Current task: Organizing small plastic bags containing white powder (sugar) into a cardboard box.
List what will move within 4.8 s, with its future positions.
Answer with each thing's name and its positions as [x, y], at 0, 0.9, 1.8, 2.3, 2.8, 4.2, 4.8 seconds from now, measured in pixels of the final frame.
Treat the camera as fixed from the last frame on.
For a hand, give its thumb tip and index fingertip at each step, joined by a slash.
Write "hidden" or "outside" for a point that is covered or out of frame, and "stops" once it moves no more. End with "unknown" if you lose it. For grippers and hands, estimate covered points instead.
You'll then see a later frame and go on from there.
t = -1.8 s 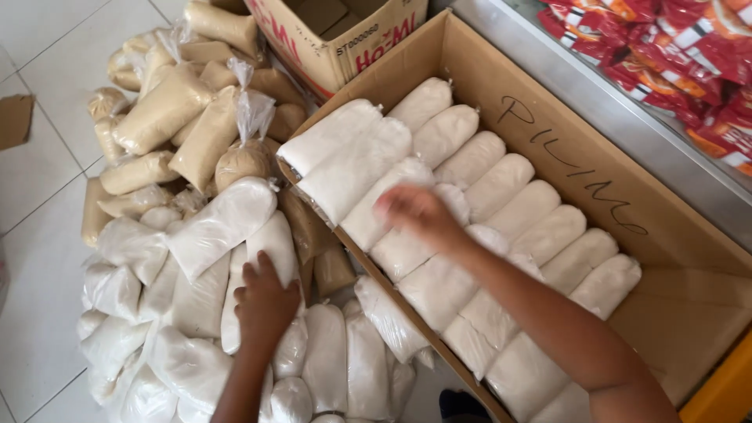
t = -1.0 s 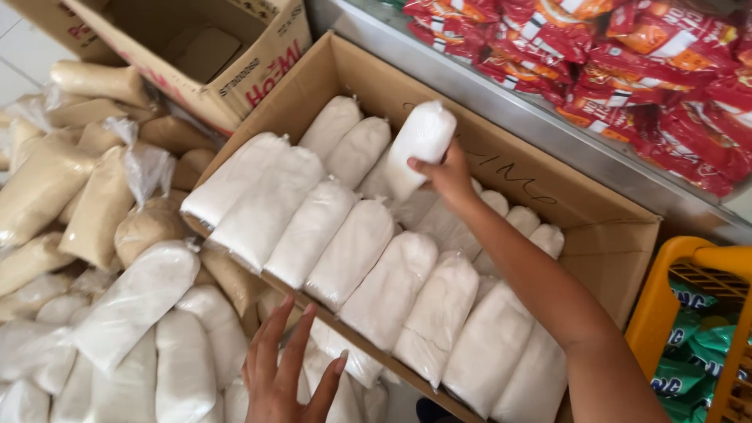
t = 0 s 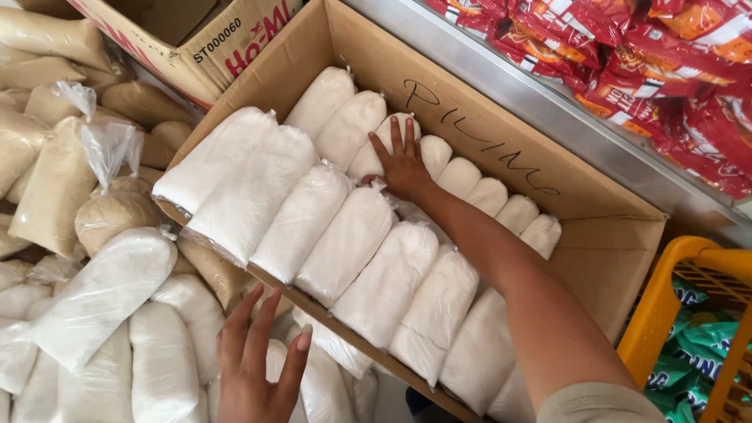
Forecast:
white sugar bag: [162, 364] [224, 357] [413, 176] [433, 148] [413, 181] stops
white sugar bag: [194, 313] [194, 313] [194, 313] [194, 313] [195, 312] [445, 192] [437, 198]
left hand: [305, 336]/[275, 294] [205, 382]/[203, 342] [206, 357]/[199, 326] [147, 312]/[132, 289] [242, 311]/[167, 333] [232, 375]/[210, 343] [220, 332]/[200, 308]
right hand: [364, 180]/[370, 133] [283, 354]/[266, 336] [416, 167]/[421, 160] [387, 185]/[407, 141] [368, 187]/[366, 174] [448, 193]/[469, 189] [431, 233]/[457, 169]

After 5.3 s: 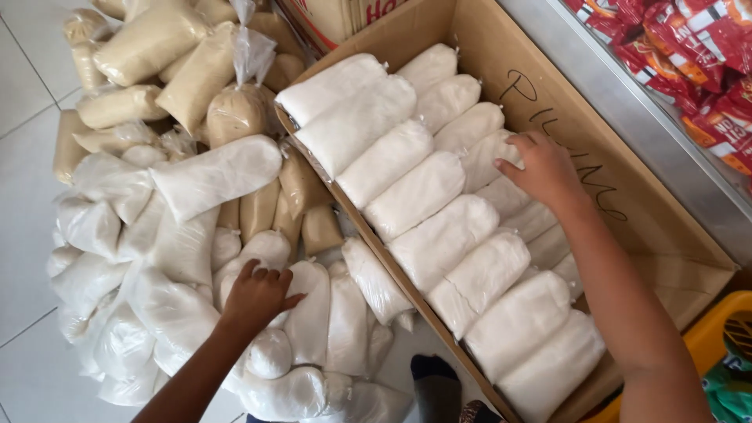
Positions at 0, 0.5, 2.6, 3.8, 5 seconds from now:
white sugar bag: hidden hidden [533, 223] [555, 220] [555, 220]
white sugar bag: [308, 313] [308, 313] [308, 313] [296, 318] [594, 273]
left hand: [300, 298]/[279, 283] [300, 309]/[263, 323] unknown
right hand: [496, 164]/[508, 142] [346, 331]/[334, 297] [522, 194]/[528, 230] [342, 330]/[335, 278] [628, 264]/[647, 253]

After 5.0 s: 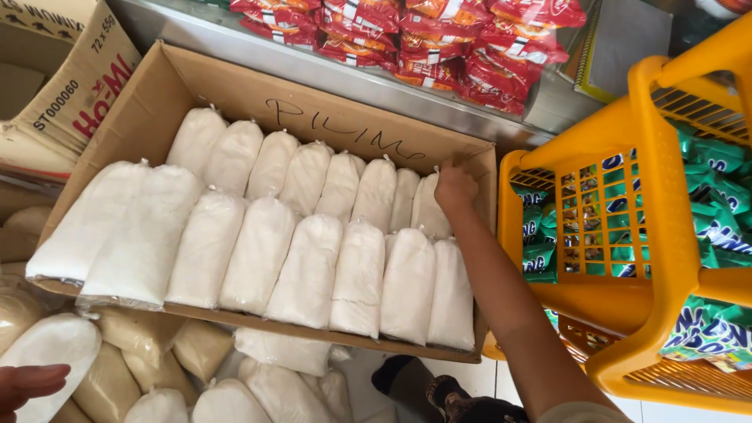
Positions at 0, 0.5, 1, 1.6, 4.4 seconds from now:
white sugar bag: hidden hidden outside outside [409, 214]
right hand: [445, 185]/[450, 170] [479, 190]/[496, 184] [310, 192]/[337, 174] [222, 415]/outside [403, 216]/[412, 188]

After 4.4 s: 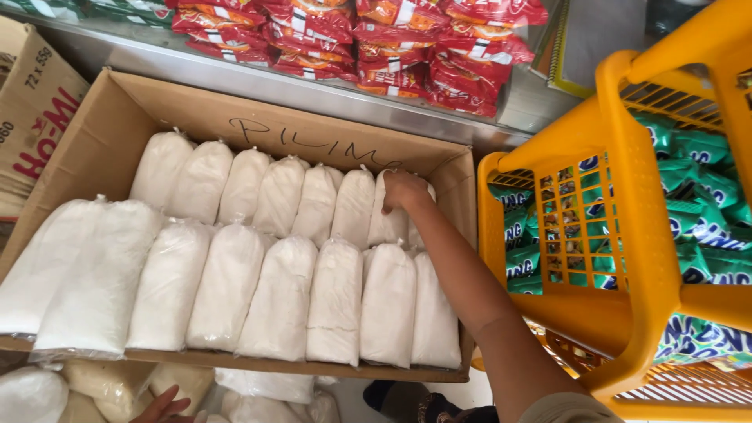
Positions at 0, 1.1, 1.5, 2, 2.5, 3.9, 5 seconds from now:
white sugar bag: [389, 211] [404, 188] stops
white sugar bag: hidden [244, 410] outside [197, 111] [148, 140] [150, 151] [150, 151]
long white sugar bag: [29, 397] [29, 397] [29, 397] [29, 397] [29, 397] [243, 160] [202, 165]
left hand: [180, 411]/[187, 377] [269, 412]/[223, 381] outside outside unknown
right hand: [383, 213]/[390, 185] [257, 375]/[243, 354] outside/[222, 411] [190, 124]/[210, 119] [159, 151]/[194, 163] [226, 182]/[234, 150] [214, 215]/[217, 210]

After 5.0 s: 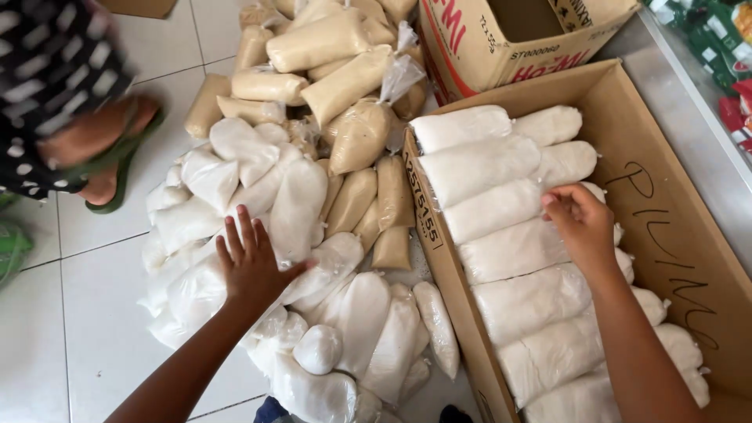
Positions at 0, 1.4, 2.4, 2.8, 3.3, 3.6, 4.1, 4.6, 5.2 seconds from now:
white sugar bag: [296, 211] [648, 193] [589, 187] [583, 200] stops
white sugar bag: [327, 266] [327, 266] [327, 266] [330, 263] [514, 259] [671, 224] [565, 237] [587, 237] [599, 246]
white sugar bag: [361, 320] [361, 320] [361, 320] [361, 320] [361, 320] [361, 320] [361, 320] [361, 320] [387, 333]
left hand: [310, 263]/[254, 218] [548, 242]/[543, 204] [354, 273]/[337, 235] [313, 302]/[319, 262] [541, 332]/[539, 227] [586, 327]/[610, 245] [457, 260]/[464, 213] [370, 294]/[365, 243] [399, 362]/[382, 319]
right hand: [544, 198]/[545, 197] [617, 195]/[658, 179] [567, 201]/[576, 192] [499, 268]/[503, 256] [484, 297]/[534, 252] [645, 229]/[684, 226] [560, 240]/[604, 228] [570, 231]/[597, 217] [440, 345]/[443, 297]

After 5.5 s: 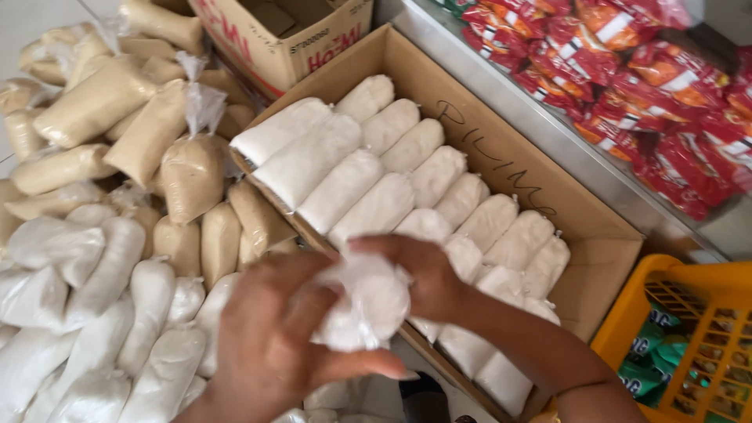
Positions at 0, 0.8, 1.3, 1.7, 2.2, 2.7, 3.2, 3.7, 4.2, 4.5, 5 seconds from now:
white sugar bag: [362, 301] [469, 196] [477, 197] stops
white sugar bag: hidden hidden hidden hidden [313, 346] [489, 171] [513, 206] [504, 224] stops
white sugar bag: [219, 315] [219, 315] [219, 315] [219, 315] [219, 315] [219, 315] [219, 315] [219, 315] [219, 315] [219, 315] [258, 329]
left hand: [392, 365]/[324, 286] [276, 284]/[232, 236] [319, 341]/[298, 300] [317, 357]/[299, 326] [343, 360]/[305, 328] [312, 317]/[291, 249] [282, 288]/[271, 235] [274, 282]/[264, 238] [251, 354]/[222, 297] [239, 353]/[219, 334] [306, 317]/[263, 298]
right hand: [362, 295]/[362, 241] [468, 195]/[466, 213] [484, 176]/[492, 185] [431, 191]/[433, 191] [366, 335]/[355, 295] [454, 199]/[473, 170] [516, 206]/[529, 193] [482, 227]/[516, 200] [480, 191]/[497, 162] [416, 199]/[425, 174] [323, 334]/[315, 292]

